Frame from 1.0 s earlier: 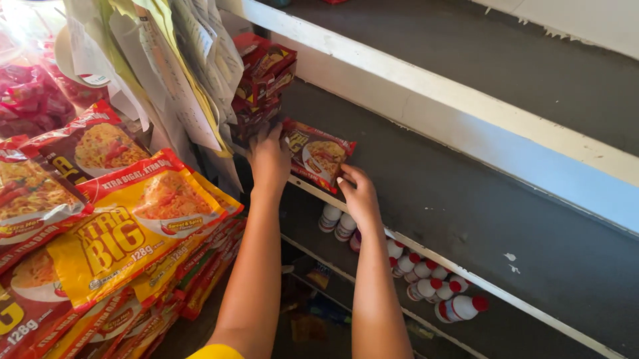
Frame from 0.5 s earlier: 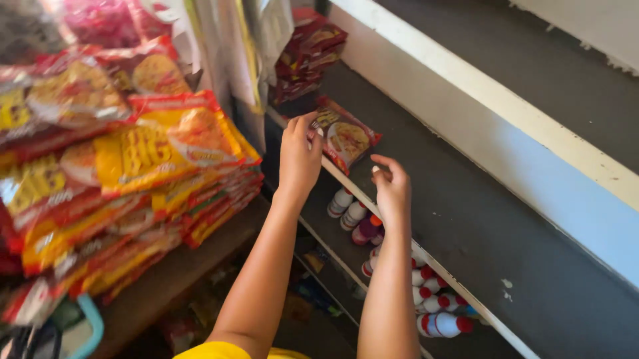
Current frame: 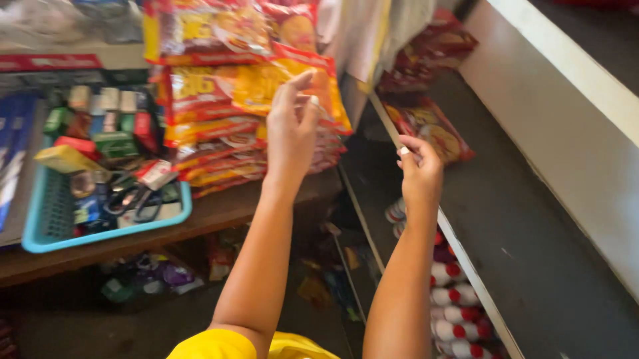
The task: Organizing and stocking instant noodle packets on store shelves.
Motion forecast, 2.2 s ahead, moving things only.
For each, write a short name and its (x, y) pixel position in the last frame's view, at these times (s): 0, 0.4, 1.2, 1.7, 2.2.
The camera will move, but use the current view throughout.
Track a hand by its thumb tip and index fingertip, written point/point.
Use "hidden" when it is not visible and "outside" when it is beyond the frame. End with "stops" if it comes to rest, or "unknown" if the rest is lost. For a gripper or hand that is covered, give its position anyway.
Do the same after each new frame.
dark red Xtra Big noodle packet: (215, 30) (215, 30) (235, 60) (278, 57) (393, 110)
left hand: (314, 100)/(308, 74) (167, 40)/(160, 16) (164, 47)/(158, 54) (199, 30)/(193, 35) (343, 73)/(333, 75)
right hand: (404, 150)/(400, 138) (308, 78)/(305, 69) (260, 51)/(270, 54) (308, 51)/(316, 57) (433, 123)/(438, 131)

